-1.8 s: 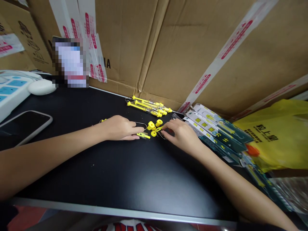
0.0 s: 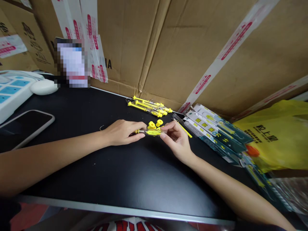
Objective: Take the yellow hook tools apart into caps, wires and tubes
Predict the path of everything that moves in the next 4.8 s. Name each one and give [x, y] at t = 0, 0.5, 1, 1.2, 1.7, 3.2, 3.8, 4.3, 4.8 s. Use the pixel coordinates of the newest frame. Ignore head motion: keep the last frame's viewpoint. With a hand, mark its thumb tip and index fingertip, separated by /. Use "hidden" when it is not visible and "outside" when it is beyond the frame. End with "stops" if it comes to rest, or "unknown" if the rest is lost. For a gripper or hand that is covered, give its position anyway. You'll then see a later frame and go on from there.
clear plastic tube: [153, 132] [154, 130] [161, 124] [165, 120] [181, 114] hidden [176, 132] stops
flat yellow clip piece: [153, 133] [154, 130] [155, 125] [157, 124] [158, 126] [158, 138] [157, 130] [154, 136] [157, 140]
left hand: [142, 135]/[144, 131] [142, 134]/[146, 129] [141, 133]/[146, 124] [142, 134]/[145, 124] [142, 130]/[141, 131] [146, 134]/[146, 134] [147, 130]/[146, 131] [147, 133]/[149, 133] [148, 137]/[147, 139]
right hand: [161, 134]/[163, 131] [163, 132]/[166, 129] [168, 125]/[168, 120] [173, 121]/[172, 115] [194, 107]/[186, 104] [164, 132]/[160, 127] [157, 135]/[152, 135] [152, 143]/[153, 140] [153, 142]/[152, 139]

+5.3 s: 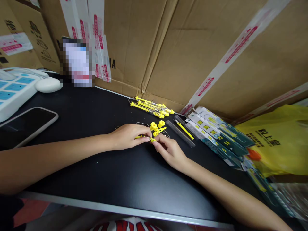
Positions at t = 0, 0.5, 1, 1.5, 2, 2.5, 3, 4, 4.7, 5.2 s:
yellow hook tool rod with metal end: [140, 137] [139, 139] [139, 136] [139, 137] [139, 137] [138, 138] [138, 137] [138, 136] [135, 124] [132, 124]
clear plastic tube: [180, 133] [180, 133] [174, 131] [178, 125] [177, 126] [181, 132] stops
flat yellow clip piece: [154, 140] [152, 142] [154, 143] [154, 144] [155, 143] [155, 140] [154, 140] hidden [161, 132] [144, 125]
left hand: [149, 140]/[150, 140] [149, 142]/[151, 142] [148, 140]/[148, 140] [148, 141]/[148, 141] [148, 140]/[148, 140] [149, 140]/[149, 139] [148, 139]/[148, 140] [146, 138]/[147, 139] [145, 124]/[145, 122] [141, 120]/[143, 119]
right hand: [154, 143]/[154, 147] [152, 142]/[150, 148] [174, 137]/[178, 134] [182, 129]/[187, 127] [176, 129]/[181, 126] [154, 143]/[157, 142] [154, 143]/[155, 145] [158, 137]/[159, 147] [158, 134]/[157, 134] [143, 127]/[147, 125]

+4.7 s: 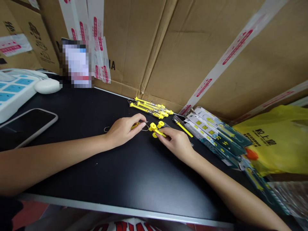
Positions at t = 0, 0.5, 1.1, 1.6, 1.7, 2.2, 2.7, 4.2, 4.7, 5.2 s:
yellow hook tool rod with metal end: [135, 125] [132, 124] [140, 129] [149, 133] [152, 129] [142, 140] [138, 132] [144, 140] [146, 139] [148, 139]
flat yellow clip piece: [160, 133] [143, 126] hidden hidden hidden hidden hidden [143, 125] stops
round yellow cap: hidden hidden [144, 127] [156, 133] [159, 129] [139, 150] [147, 129] hidden hidden hidden
left hand: [145, 124]/[145, 123] [141, 121]/[143, 120] [143, 133]/[149, 123] [146, 136]/[153, 126] [146, 131]/[150, 126] [146, 132]/[151, 131] [145, 133]/[150, 126] [145, 143]/[154, 133] [146, 140]/[154, 131] [146, 140]/[155, 133]
right hand: [157, 135]/[156, 135] [142, 127]/[146, 126] [152, 134]/[149, 126] [157, 136]/[159, 132] [161, 134]/[164, 130] [156, 147]/[152, 147] [153, 141]/[150, 134] [151, 146]/[155, 138] [149, 143]/[150, 149] [148, 144]/[147, 152]

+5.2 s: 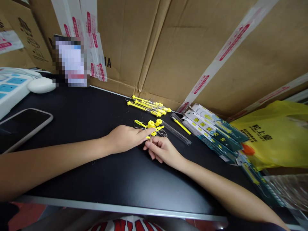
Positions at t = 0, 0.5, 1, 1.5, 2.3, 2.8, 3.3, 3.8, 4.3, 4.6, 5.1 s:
left hand: [143, 138]/[153, 131] [143, 139]/[153, 129] [143, 139]/[153, 127] [140, 140]/[152, 129] [142, 139]/[139, 140] [143, 140]/[139, 141] [144, 141]/[140, 141] [142, 138]/[140, 139] stops
right hand: [146, 143]/[145, 151] [146, 140]/[145, 150] [147, 140]/[145, 150] [146, 141]/[146, 152] [147, 142]/[147, 152] [147, 142]/[148, 152] [147, 143]/[149, 153] [149, 141]/[150, 152] [148, 140]/[150, 150] stops

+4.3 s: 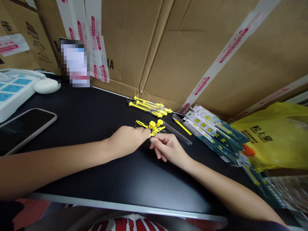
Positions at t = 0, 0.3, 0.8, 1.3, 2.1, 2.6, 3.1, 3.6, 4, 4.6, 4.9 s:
yellow hook tool rod with metal end: [150, 135] [150, 134] [150, 134] [142, 115] [135, 107] [146, 124] [148, 130] [154, 129] [151, 134] [142, 119] [138, 117]
round yellow cap: hidden hidden hidden hidden hidden hidden [141, 129] [148, 127] [150, 133] [152, 132] [148, 131]
left hand: [142, 136]/[142, 137] [141, 136]/[142, 137] [142, 136]/[142, 136] [140, 115]/[137, 116] [135, 109]/[138, 113] [142, 126]/[147, 123] [139, 120]/[145, 115] [147, 125]/[143, 125] [150, 132]/[146, 129] [142, 106]/[139, 108] [136, 101]/[135, 106]
right hand: [150, 139]/[151, 149] [150, 139]/[152, 150] [150, 139]/[153, 149] [150, 141]/[153, 150] [141, 128]/[146, 127] [150, 128]/[154, 121] [151, 134]/[151, 134] [151, 134]/[152, 125] [148, 138]/[151, 134] [150, 136]/[154, 133] [149, 135]/[147, 131]

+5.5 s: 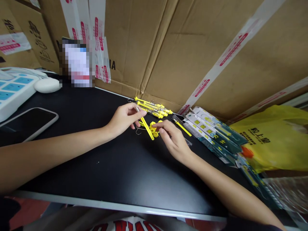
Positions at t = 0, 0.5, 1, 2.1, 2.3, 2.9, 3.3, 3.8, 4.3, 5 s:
yellow hook tool rod with metal end: [145, 124] [182, 118] [182, 125] [191, 127] stops
clear plastic tube: [180, 135] [180, 135] [180, 135] [180, 135] [180, 135] [180, 135] [180, 135] [180, 135] [180, 135] [180, 127]
yellow hook tool with clear tube: [147, 111] [147, 111] [147, 111] [147, 111] [149, 111] [153, 109] [136, 128] [130, 106] [142, 96] [128, 110]
thin bent wire hook: [139, 132] [139, 132] [139, 132] [139, 132] [139, 132] [139, 132] [139, 132] [139, 132] [142, 133] [145, 129]
left hand: [147, 113]/[142, 115] [149, 122]/[150, 119] [148, 140]/[151, 139] [148, 118]/[151, 113] [150, 115]/[154, 111] [154, 107]/[154, 106] [148, 132]/[150, 128] [141, 108]/[142, 103] [150, 98]/[146, 93] [140, 112]/[137, 108]
right hand: [158, 131]/[152, 130] [180, 123]/[182, 125] [181, 130]/[184, 128] [178, 129]/[181, 125] [177, 130]/[180, 125] [177, 130]/[179, 123] [176, 129]/[178, 122] [152, 143]/[154, 140] [148, 134]/[148, 134] [175, 129]/[175, 127]

